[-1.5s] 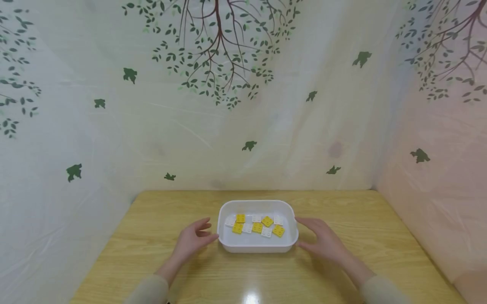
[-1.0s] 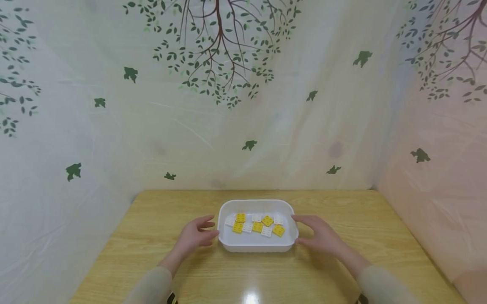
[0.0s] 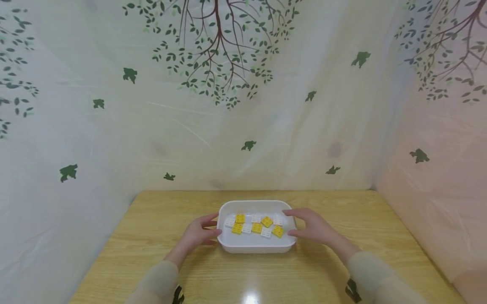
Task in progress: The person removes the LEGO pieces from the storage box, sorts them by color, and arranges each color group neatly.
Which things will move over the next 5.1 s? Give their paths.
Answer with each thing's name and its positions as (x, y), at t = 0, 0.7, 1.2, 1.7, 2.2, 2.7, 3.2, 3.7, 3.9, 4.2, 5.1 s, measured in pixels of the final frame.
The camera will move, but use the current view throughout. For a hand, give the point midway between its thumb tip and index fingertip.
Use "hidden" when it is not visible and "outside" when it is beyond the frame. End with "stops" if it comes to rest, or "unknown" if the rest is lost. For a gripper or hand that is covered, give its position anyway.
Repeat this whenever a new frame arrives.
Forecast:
right hand: (286, 222) (273, 221) (264, 222) (258, 224) stops

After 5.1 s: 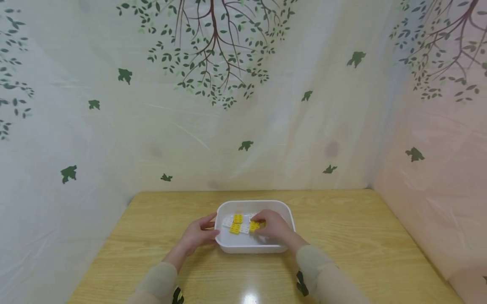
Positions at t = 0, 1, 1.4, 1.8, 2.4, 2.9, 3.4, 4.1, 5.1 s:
yellow square LEGO piece: (254, 226) (256, 225) (254, 229) (252, 236) (243, 249) (238, 257) (239, 255) (239, 257) (228, 269)
right hand: (253, 227) (255, 225) (253, 229) (251, 237) (241, 250) (237, 258) (237, 255) (237, 257) (226, 269)

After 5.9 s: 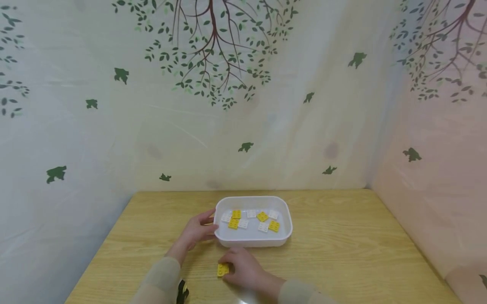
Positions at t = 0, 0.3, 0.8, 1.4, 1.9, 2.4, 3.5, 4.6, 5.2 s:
right hand: (222, 270) (223, 274) (222, 279) (222, 279) (223, 274) (230, 269) (250, 242) (256, 217) (256, 216)

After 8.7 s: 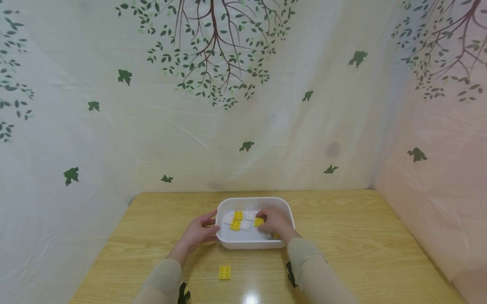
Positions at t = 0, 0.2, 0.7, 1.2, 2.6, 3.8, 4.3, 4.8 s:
yellow square LEGO piece: (259, 221) (259, 222) (259, 223) (260, 223) (259, 219) (259, 233) (254, 245) (252, 253)
right hand: (258, 224) (258, 224) (258, 225) (258, 224) (258, 221) (256, 234) (252, 245) (250, 255)

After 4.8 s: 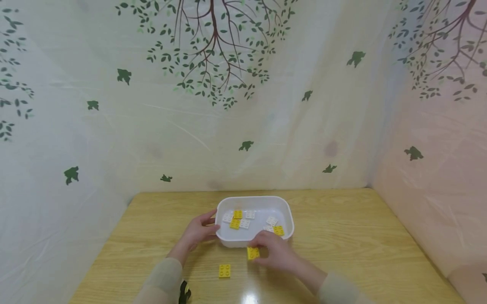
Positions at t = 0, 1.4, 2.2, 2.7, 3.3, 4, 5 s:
yellow square LEGO piece: (253, 253) (245, 269) (241, 272) stops
right hand: (251, 254) (243, 270) (239, 273) (239, 274) (238, 271) (245, 269) (255, 257)

